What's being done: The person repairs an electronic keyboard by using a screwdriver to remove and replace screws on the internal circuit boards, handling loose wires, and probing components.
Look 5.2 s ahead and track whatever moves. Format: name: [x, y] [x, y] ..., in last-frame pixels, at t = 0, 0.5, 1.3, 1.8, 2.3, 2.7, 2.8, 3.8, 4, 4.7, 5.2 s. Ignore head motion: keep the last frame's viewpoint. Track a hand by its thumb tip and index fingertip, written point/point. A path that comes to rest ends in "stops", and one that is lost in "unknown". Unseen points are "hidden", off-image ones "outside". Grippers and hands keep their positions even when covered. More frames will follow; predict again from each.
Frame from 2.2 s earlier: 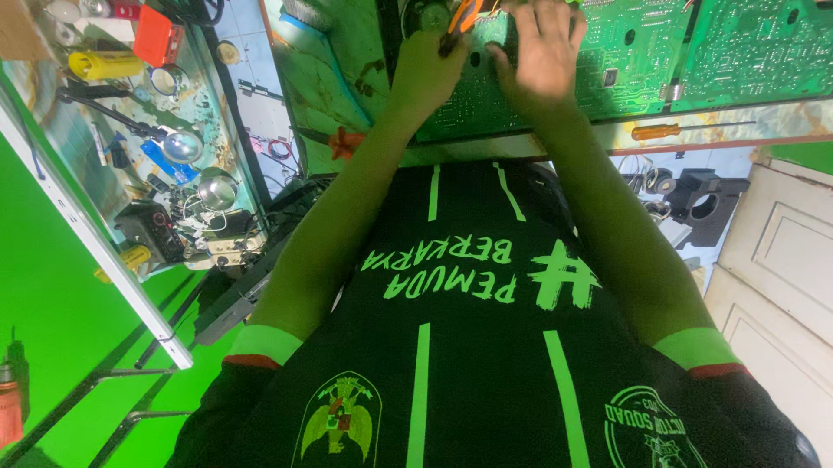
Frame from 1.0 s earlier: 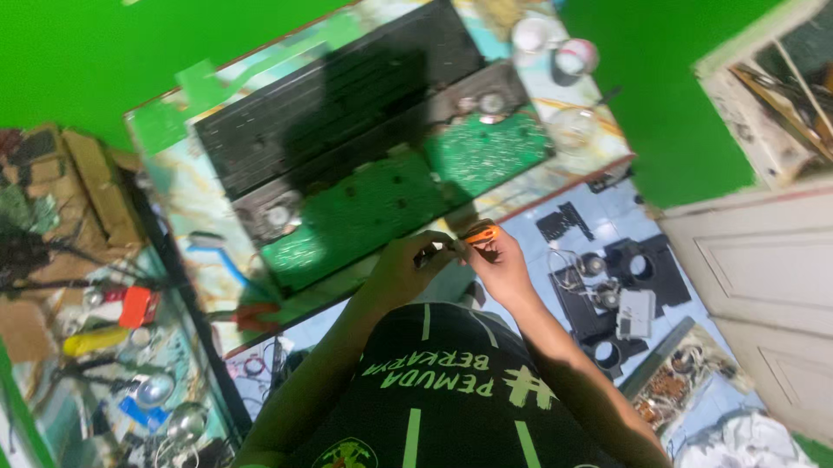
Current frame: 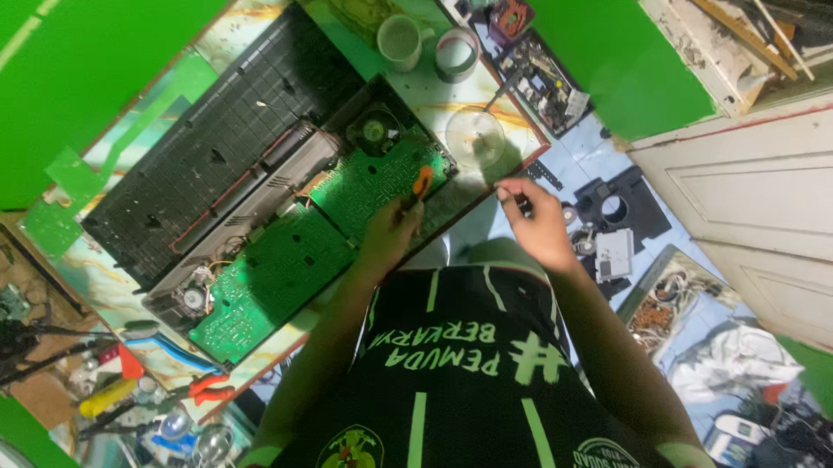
long screwdriver with orange and black handle: [415, 194] [445, 174] [476, 172] [495, 179] [476, 217] [446, 261] [443, 269] [429, 297] [451, 290] [498, 275] [570, 249]
small metal screw: hidden hidden hidden hidden hidden hidden hidden hidden hidden [371, 312] [412, 276]
left hand: [421, 206]/[422, 213] [454, 181]/[452, 185] [483, 177]/[477, 173] [478, 177]/[484, 179] [466, 207]/[474, 207] [433, 247]/[434, 248] [424, 256]/[424, 257] [349, 339]/[348, 345] [355, 332]/[355, 340] [355, 309]/[358, 302] [405, 281]/[409, 278]
right hand: [503, 194]/[502, 185] [499, 162]/[494, 148] [491, 159]/[491, 155] [506, 164]/[494, 149] [486, 202]/[470, 196] [457, 271]/[425, 250] [451, 281]/[426, 264] [387, 332]/[383, 339] [386, 345]/[382, 342] [398, 315]/[391, 307] [452, 273]/[449, 264]

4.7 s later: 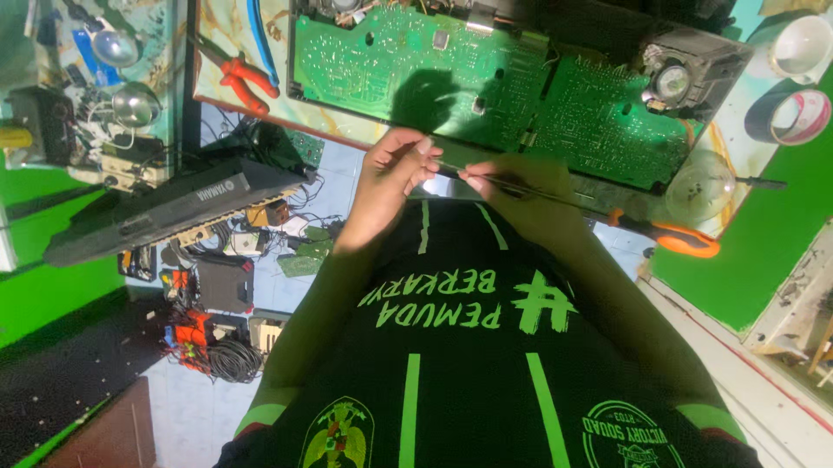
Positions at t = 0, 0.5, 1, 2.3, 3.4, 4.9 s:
long screwdriver with orange and black handle: [617, 218] [685, 245] [698, 277] [718, 277] [697, 234] [699, 215]
small metal screw: [436, 162] [508, 159] [538, 177] [556, 172] [562, 159] [546, 142]
left hand: [425, 147]/[430, 143] [500, 159]/[502, 160] [527, 170]/[527, 164] [551, 169]/[555, 167] [553, 162]/[560, 151] [539, 150]/[548, 131]
right hand: [477, 184]/[474, 171] [551, 186]/[556, 175] [577, 208]/[582, 202] [602, 199]/[603, 195] [581, 177]/[589, 173] [583, 158]/[582, 155]

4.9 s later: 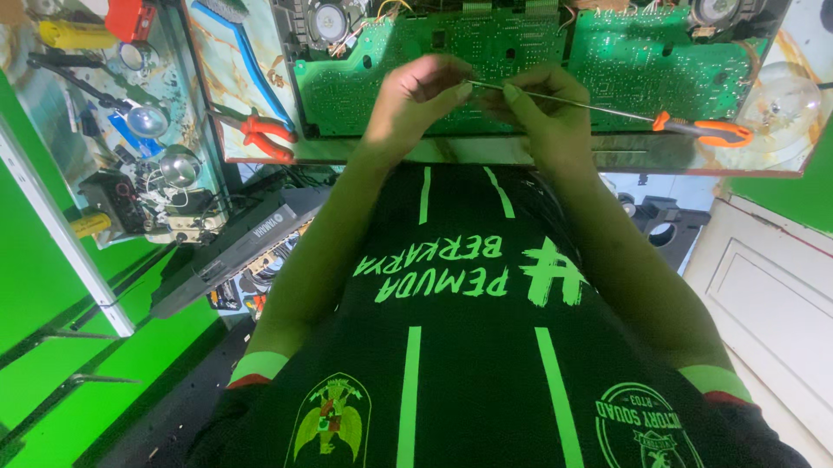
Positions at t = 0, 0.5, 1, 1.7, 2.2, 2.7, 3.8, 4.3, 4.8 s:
long screwdriver with orange and black handle: [651, 121] [653, 128] [637, 135] [626, 140] [614, 150] [563, 133] [522, 162] [504, 119] [490, 107]
small metal screw: [470, 82] [493, 73] [503, 65] [508, 63] hidden hidden hidden hidden hidden
left hand: [464, 93]/[469, 69] [438, 63]/[435, 41] [464, 77]/[470, 40] [479, 74]/[485, 40] [478, 74]/[484, 41] [478, 75]/[481, 41] [516, 156]/[529, 134] [494, 126]/[509, 94] [492, 118]/[499, 80]
right hand: [510, 89]/[509, 86] [523, 81]/[524, 82] [528, 79]/[531, 80] [529, 78]/[535, 80] [523, 77]/[524, 79] [509, 65]/[510, 72] [481, 89]/[487, 79] [556, 115]/[531, 76] [484, 125]/[487, 99]

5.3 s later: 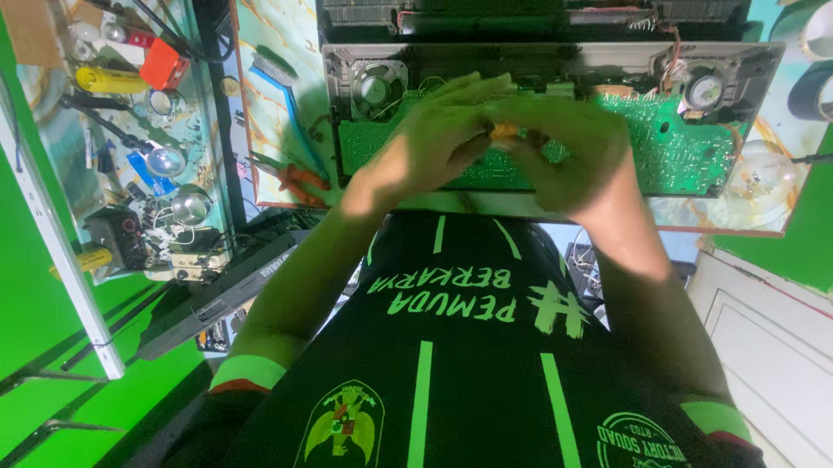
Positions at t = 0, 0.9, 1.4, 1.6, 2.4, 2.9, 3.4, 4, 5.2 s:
long screwdriver with orange and black handle: [502, 133] [483, 146] [487, 156] [505, 138] [490, 142] [518, 144] [498, 155] [498, 156] [519, 139]
left hand: [497, 145]/[509, 115] [489, 153]/[510, 120] [495, 152]/[507, 130] [498, 159]/[511, 120] [492, 148]/[506, 132] [506, 148]/[524, 125] [499, 154]/[517, 133] [489, 154]/[510, 131] [513, 143]/[530, 123]
right hand: [497, 142]/[498, 113] [497, 143]/[483, 129] [517, 154]/[498, 137] [513, 142]/[509, 124] [499, 144]/[492, 121] [519, 141]/[513, 113] [511, 156]/[497, 139] [497, 159]/[500, 134] [528, 139]/[520, 119]

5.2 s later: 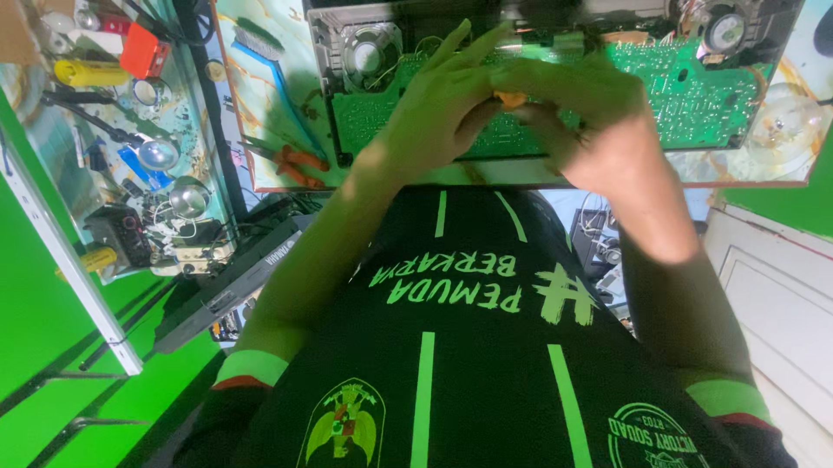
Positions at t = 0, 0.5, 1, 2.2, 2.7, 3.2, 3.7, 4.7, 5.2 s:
long screwdriver with orange and black handle: [509, 97] [512, 89] [519, 92] [433, 102] [440, 118] [462, 130] [484, 134] [495, 48] [548, 43]
left hand: [504, 103]/[522, 78] [499, 98]/[515, 72] [499, 96]/[521, 72] [436, 107]/[432, 96] [438, 131]/[438, 87] [469, 143]/[475, 117] [482, 150]/[476, 136] [514, 55]/[499, 72] [566, 42]/[549, 56]
right hand: [518, 96]/[507, 73] [512, 107]/[517, 75] [509, 95]/[515, 71] [503, 112]/[513, 80] [495, 104]/[512, 67] [492, 143]/[501, 100] [517, 136]/[528, 133] [611, 80]/[617, 73] [627, 31]/[631, 18]

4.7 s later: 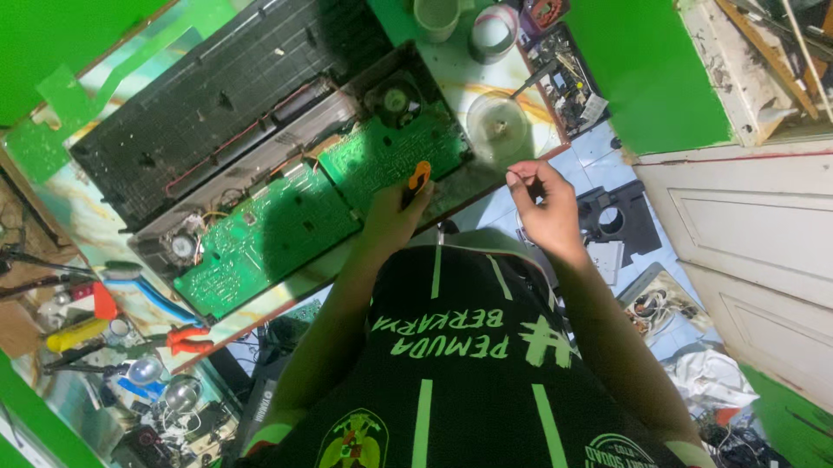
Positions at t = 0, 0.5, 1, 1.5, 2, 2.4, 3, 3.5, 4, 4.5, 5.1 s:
long screwdriver with orange and black handle: [414, 186] [456, 156] [486, 152] [487, 149] [490, 167] [477, 195] [418, 230] [404, 239] [408, 212] [442, 198] [501, 197]
small metal screw: hidden hidden hidden hidden [497, 121] [475, 153] [412, 203] [392, 215] [391, 223] [389, 231] [392, 217]
left hand: [430, 188]/[425, 199] [468, 152]/[461, 163] [492, 155]/[489, 153] [495, 157]/[488, 152] [483, 145]/[489, 151] [472, 167]/[477, 166] [416, 217]/[422, 209] [395, 220]/[405, 218] [379, 240]/[376, 229] [384, 234]/[379, 230] [381, 206]/[381, 205]
right hand: [512, 179]/[514, 172] [510, 130]/[509, 120] [506, 130]/[505, 124] [506, 125]/[501, 119] [501, 123]/[502, 118] [486, 156]/[475, 143] [420, 212]/[412, 203] [412, 248]/[391, 225] [402, 232]/[397, 220] [404, 229]/[411, 226] [412, 221]/[409, 214]

